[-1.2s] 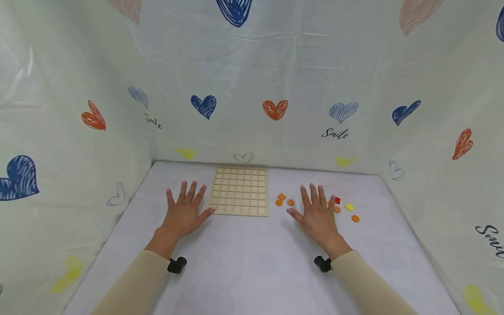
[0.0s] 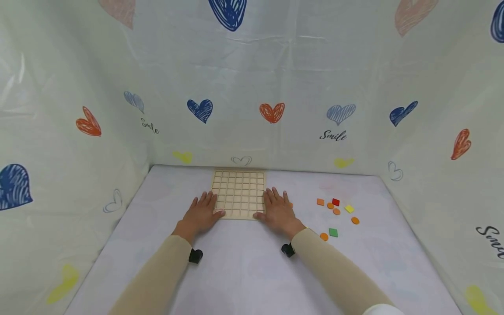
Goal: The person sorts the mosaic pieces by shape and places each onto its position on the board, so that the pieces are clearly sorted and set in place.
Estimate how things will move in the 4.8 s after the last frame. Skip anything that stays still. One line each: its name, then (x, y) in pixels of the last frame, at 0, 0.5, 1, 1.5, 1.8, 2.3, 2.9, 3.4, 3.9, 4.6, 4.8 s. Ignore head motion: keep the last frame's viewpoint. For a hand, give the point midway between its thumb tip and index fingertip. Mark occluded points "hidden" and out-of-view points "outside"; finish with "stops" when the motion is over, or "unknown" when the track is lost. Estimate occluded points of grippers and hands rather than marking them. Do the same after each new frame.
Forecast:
wooden grid board: (238, 194) (237, 199) (237, 218) (242, 227) stops
left hand: (216, 204) (214, 212) (212, 234) (218, 245) (215, 242) (208, 229) stops
right hand: (257, 204) (255, 213) (256, 236) (263, 248) unknown

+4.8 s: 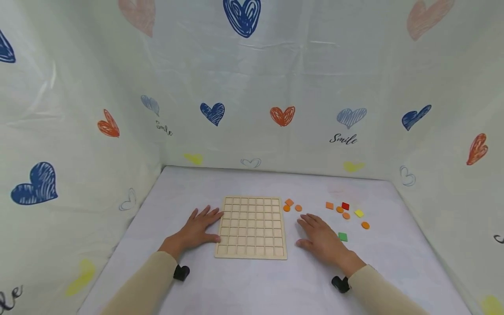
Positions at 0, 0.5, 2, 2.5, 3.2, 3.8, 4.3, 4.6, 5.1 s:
orange square tile: (289, 202) (289, 202) (290, 198) (290, 197) (285, 194) (274, 198) (258, 199) (249, 201) (234, 203)
right hand: (296, 233) (297, 197) (290, 197) (290, 198) (286, 196) (275, 199) (259, 201) (248, 203) (232, 204)

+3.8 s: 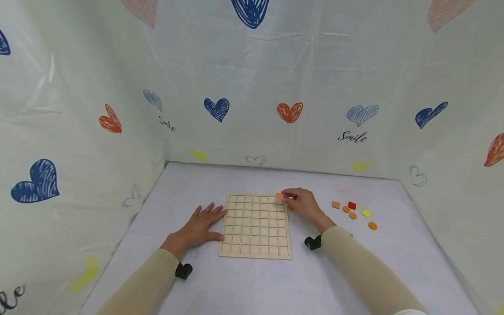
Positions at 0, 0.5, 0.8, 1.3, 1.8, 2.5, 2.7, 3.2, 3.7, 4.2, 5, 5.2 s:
orange square tile: (280, 197) (263, 198) (254, 200) (238, 201) (234, 202) stops
right hand: (280, 198) (264, 200) (253, 201) (236, 202) (232, 203) stops

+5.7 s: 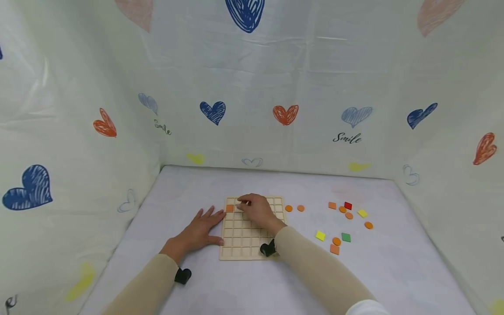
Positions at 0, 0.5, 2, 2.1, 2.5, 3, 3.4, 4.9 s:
yellow square tile: (320, 235) (320, 235) (320, 235) (320, 235) (321, 235) (320, 233) (320, 232) (286, 209)
right hand: (235, 204) (259, 206) (322, 236) (322, 237) (322, 239) (320, 238) (320, 236) (286, 212)

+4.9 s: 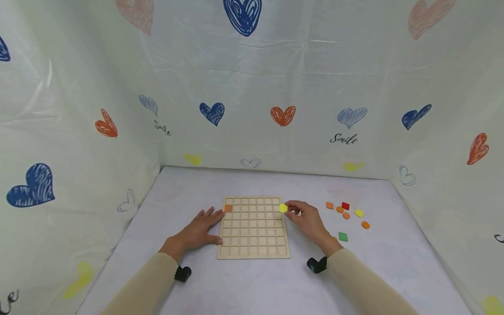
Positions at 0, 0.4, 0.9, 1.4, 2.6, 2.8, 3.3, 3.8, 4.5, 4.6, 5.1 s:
yellow square tile: (283, 208) (276, 206) (266, 201) (253, 198) (241, 204) (239, 205) (236, 207) stops
right hand: (283, 211) (276, 209) (265, 204) (252, 201) (239, 206) (237, 207) stops

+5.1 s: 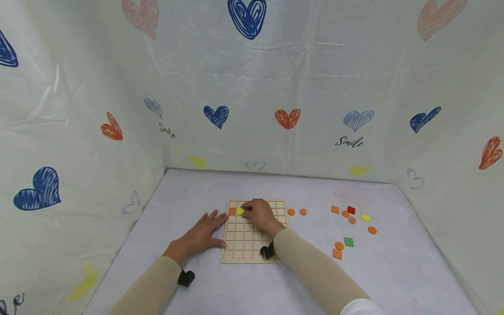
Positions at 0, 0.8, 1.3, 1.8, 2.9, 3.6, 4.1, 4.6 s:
orange square tile: (337, 254) (337, 254) (337, 254) (337, 254) (338, 253) (312, 240) (309, 237) (310, 230)
right hand: (238, 212) (245, 207) (265, 206) (308, 211) (341, 259) (313, 244) (310, 238) (310, 232)

